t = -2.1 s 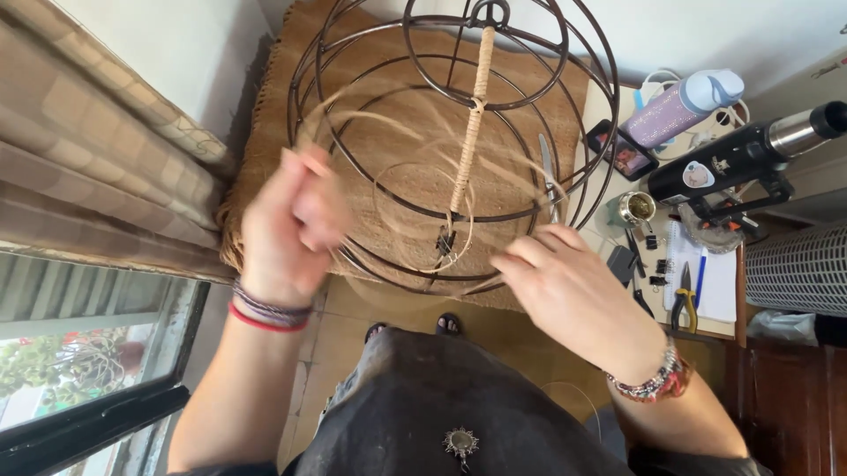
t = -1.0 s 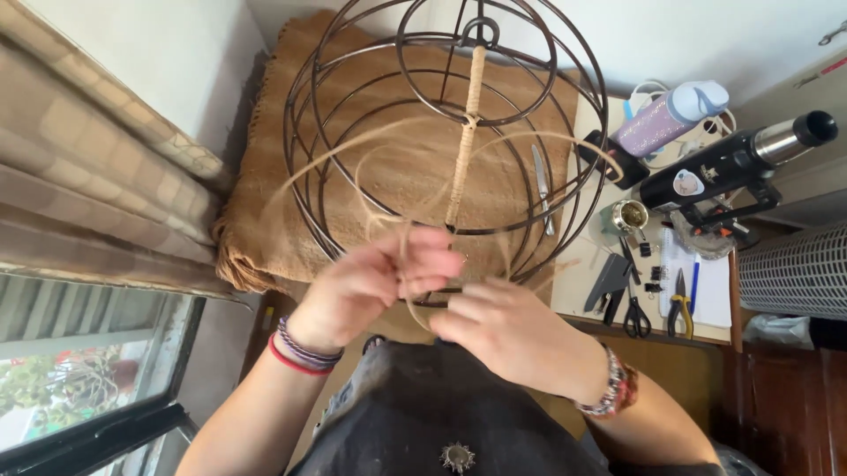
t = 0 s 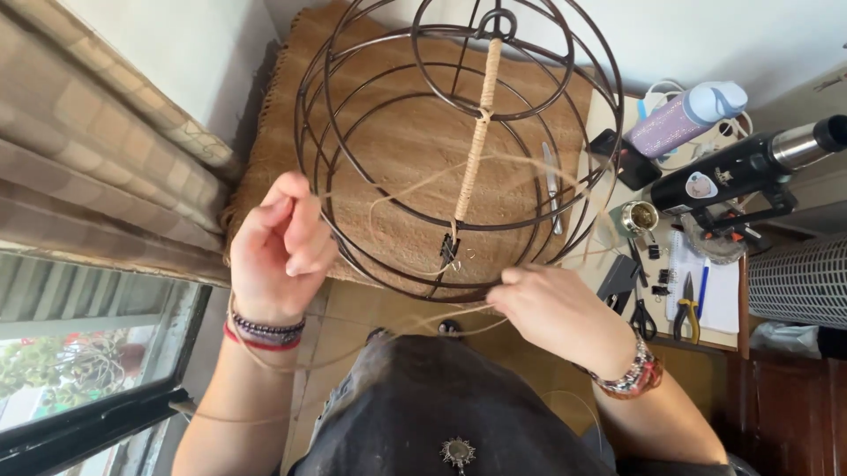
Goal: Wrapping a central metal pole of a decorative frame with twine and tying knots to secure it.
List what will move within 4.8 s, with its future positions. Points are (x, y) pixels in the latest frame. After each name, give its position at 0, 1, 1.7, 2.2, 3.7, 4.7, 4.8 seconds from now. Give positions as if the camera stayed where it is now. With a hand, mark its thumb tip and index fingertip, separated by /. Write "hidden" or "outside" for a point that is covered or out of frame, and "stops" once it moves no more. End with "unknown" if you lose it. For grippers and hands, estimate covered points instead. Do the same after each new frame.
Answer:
tan twine strand: (430, 238) (450, 209) (451, 307) (424, 298) (443, 294) (434, 293) (430, 282)
left hand: (287, 206)/(301, 185) (471, 340)/(488, 346) (428, 187)/(419, 197) (407, 281)/(450, 226) (395, 236)/(443, 231) (379, 251)/(417, 222) (350, 230)/(388, 209)
right hand: (505, 307)/(501, 312) (469, 235)/(428, 224) (464, 307)/(448, 299) (455, 363)/(431, 362) (456, 344)/(435, 348) (446, 317)/(427, 312) (450, 315)/(445, 319)

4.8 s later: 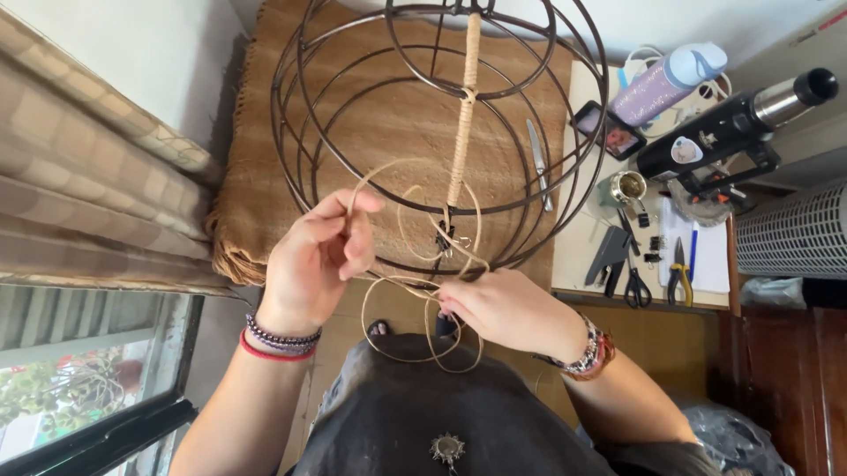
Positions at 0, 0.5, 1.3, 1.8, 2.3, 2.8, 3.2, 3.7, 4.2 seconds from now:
tan twine strand: (426, 271) (434, 269) (428, 297) (433, 308) (443, 302) (467, 283) (493, 274) (461, 302) (459, 269)
black binder clip: (445, 243) (445, 243) (445, 243) (458, 255) (472, 251) (599, 138) (575, 169) stops
left hand: (339, 225)/(376, 201) (403, 306)/(421, 305) (454, 223)/(437, 221) (456, 222)/(440, 227) (453, 219)/(437, 230) (456, 221)/(448, 230) (489, 263)/(484, 270) (451, 266)/(450, 270) (477, 195)/(470, 174)
right hand: (449, 302)/(444, 307) (453, 280)/(417, 271) (512, 271)/(489, 259) (437, 267)/(459, 261) (475, 265)/(485, 291) (610, 144)/(599, 178) (521, 234)/(504, 254) (469, 240)/(460, 258) (489, 147)/(479, 171)

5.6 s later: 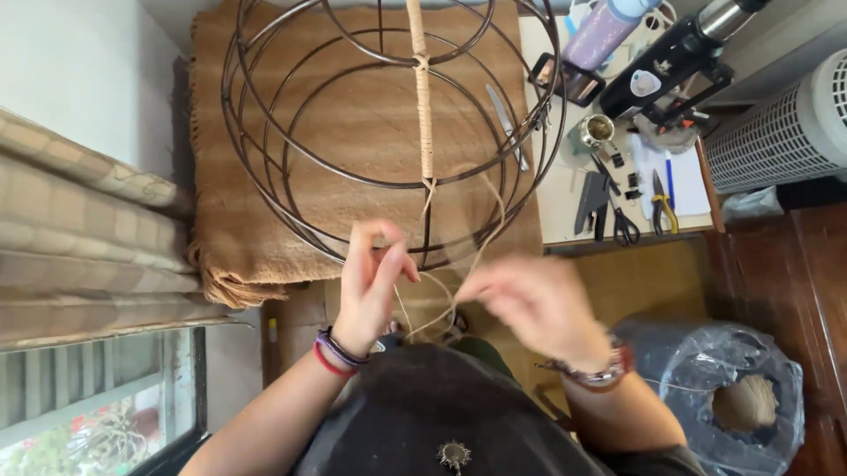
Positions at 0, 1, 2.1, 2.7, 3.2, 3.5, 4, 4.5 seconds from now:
tan twine strand: (447, 271) (468, 260) (449, 249) (424, 286) (423, 288) (405, 194) (427, 186) (454, 243)
left hand: (396, 248)/(397, 238) (457, 259)/(443, 256) (452, 266)/(425, 250) (439, 254)/(432, 250) (424, 245)/(418, 246) (397, 194)/(393, 206) (424, 189)/(421, 168) (435, 224)/(447, 198)
right hand: (483, 294)/(463, 293) (474, 254)/(449, 232) (490, 225)/(454, 202) (519, 274)/(506, 293) (478, 273)/(450, 277) (453, 171)/(446, 163) (468, 187)/(457, 189) (482, 274)/(483, 274)

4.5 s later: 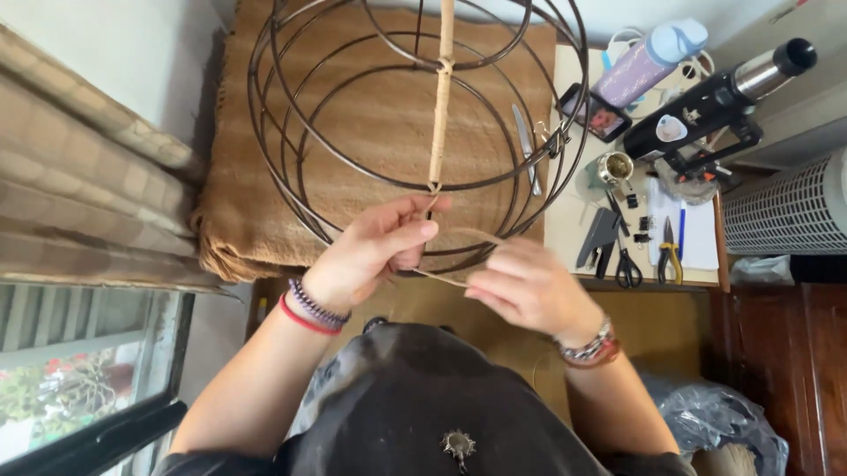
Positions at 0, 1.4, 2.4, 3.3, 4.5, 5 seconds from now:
tan twine strand: (447, 251) (436, 235) (417, 232) (405, 215) (417, 254) (440, 257)
left hand: (431, 228)/(449, 206) (415, 232)/(401, 232) (380, 177)/(367, 193) (382, 203)/(378, 191) (402, 206)/(389, 214) (437, 218)/(439, 222)
right hand: (470, 287)/(472, 288) (503, 209)/(507, 163) (433, 218)/(419, 179) (490, 201)/(551, 160) (474, 224)/(460, 222) (550, 251)/(576, 279)

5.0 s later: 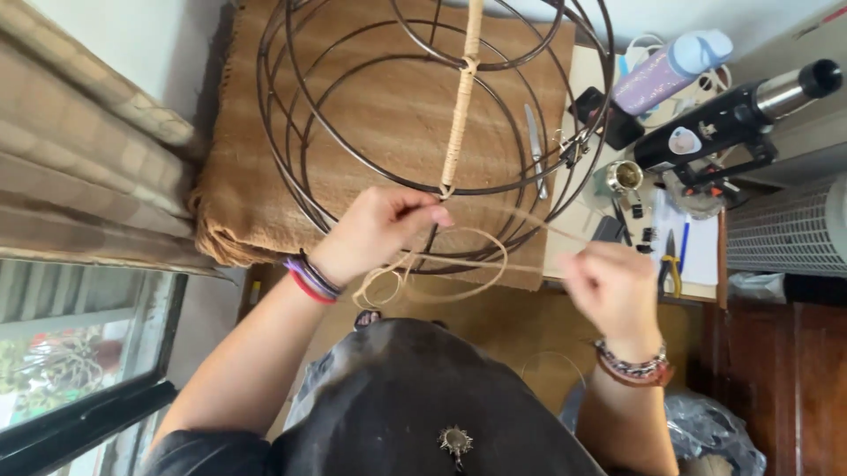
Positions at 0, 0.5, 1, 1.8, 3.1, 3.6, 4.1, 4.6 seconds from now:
tan twine strand: (447, 258) (426, 267) (436, 258) (421, 264) (420, 263) (441, 262) (432, 266) (418, 264)
left hand: (449, 218)/(449, 222) (445, 202)/(452, 217) (452, 236)/(406, 204) (427, 232)/(416, 208) (445, 202)/(440, 205) (450, 236)/(442, 218) (435, 205)/(443, 219) (454, 183)/(447, 189)
right hand: (561, 259)/(585, 289) (459, 235)/(458, 206) (482, 295)/(494, 304) (476, 276)/(484, 273) (483, 204)/(474, 198) (508, 310)/(506, 310) (504, 281)/(493, 273) (452, 192)/(434, 178)

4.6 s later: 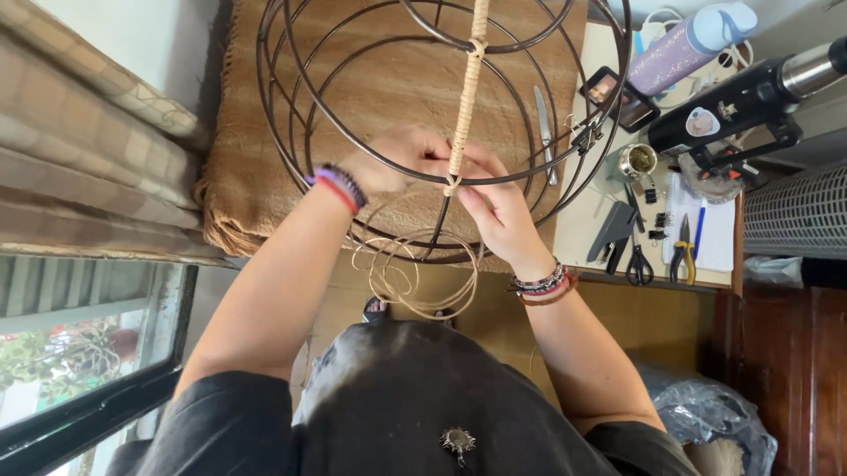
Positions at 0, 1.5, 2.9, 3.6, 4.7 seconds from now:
tan twine strand: (423, 258) (421, 259) (440, 239) (426, 250) (445, 226)
left hand: (461, 175)/(453, 181) (444, 203)/(450, 213) (452, 203)/(457, 223) (445, 204)/(441, 220) (442, 233)/(456, 222)
right hand: (458, 185)/(439, 171) (463, 222)/(453, 201) (548, 267)/(542, 281) (432, 237)/(440, 247) (423, 319)/(422, 304)

